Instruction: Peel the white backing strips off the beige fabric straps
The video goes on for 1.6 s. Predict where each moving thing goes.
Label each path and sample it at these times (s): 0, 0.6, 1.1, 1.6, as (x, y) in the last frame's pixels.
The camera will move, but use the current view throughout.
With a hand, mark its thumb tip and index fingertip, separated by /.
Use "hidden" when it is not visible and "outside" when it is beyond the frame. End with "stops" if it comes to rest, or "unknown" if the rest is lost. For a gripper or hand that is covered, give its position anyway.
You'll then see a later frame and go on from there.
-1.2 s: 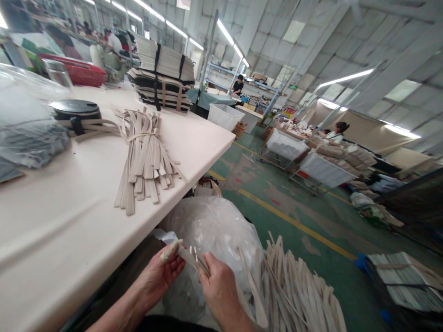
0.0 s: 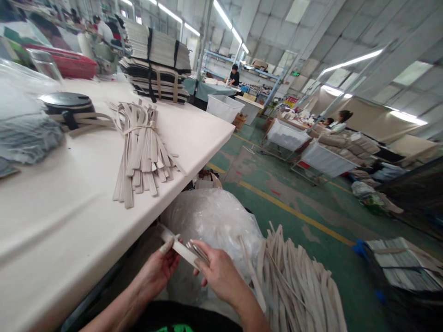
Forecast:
small metal snips: (199, 253) (189, 249) (190, 244) (197, 244)
beige fabric strap: (186, 252) (179, 245) (180, 242) (186, 252)
left hand: (178, 243)/(181, 242) (182, 245)/(184, 246) (185, 241)/(187, 246) (188, 245)/(191, 249)
right hand: (192, 259)/(185, 242) (191, 257)/(182, 240) (187, 253)/(183, 236) (190, 247)/(187, 237)

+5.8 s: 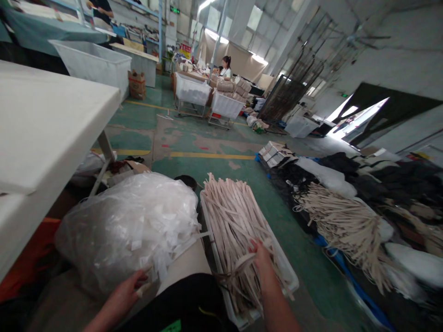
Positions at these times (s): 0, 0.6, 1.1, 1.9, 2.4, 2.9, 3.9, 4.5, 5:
small metal snips: hidden hidden hidden (174, 225) (163, 211) (151, 214) (136, 252) (143, 275) (136, 266)
beige fabric strap: (188, 243) (188, 243) (193, 236) (154, 243) (109, 265) (103, 279) (83, 292) (81, 300) (77, 297)
left hand: (146, 287)/(150, 273) (142, 291)/(147, 284) (141, 285)/(147, 280) (158, 265)/(167, 249) (131, 272)/(137, 287) (132, 279)/(132, 291) (117, 270)/(118, 282) (86, 259)/(85, 256) (100, 266)/(115, 263)
right hand: (254, 235)/(252, 235) (192, 225)/(194, 226) (191, 236)/(191, 235) (155, 243)/(162, 249) (143, 226)/(148, 231) (129, 231)/(139, 234) (107, 286)/(117, 287) (121, 290)/(131, 303) (115, 281)/(123, 292)

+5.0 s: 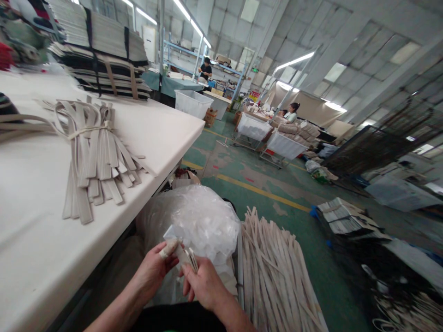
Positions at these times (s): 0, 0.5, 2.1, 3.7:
small metal snips: (192, 260) (194, 251) (183, 250) (237, 265)
beige fabric strap: (182, 255) (177, 229) (174, 239) (206, 261)
right hand: (179, 262)/(178, 276) (183, 252)/(180, 271) (177, 259)/(174, 268) (225, 271)/(204, 283)

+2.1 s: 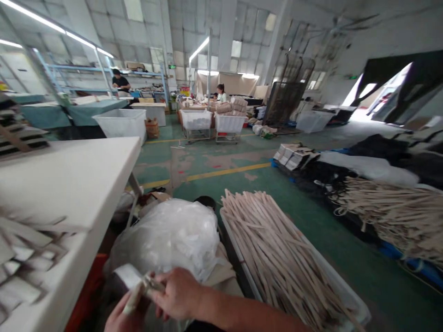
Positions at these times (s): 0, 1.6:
small metal snips: (155, 284) (199, 263)
beige fabric strap: (138, 281) (185, 276)
right hand: (150, 299)/(152, 310) (183, 282)/(174, 305)

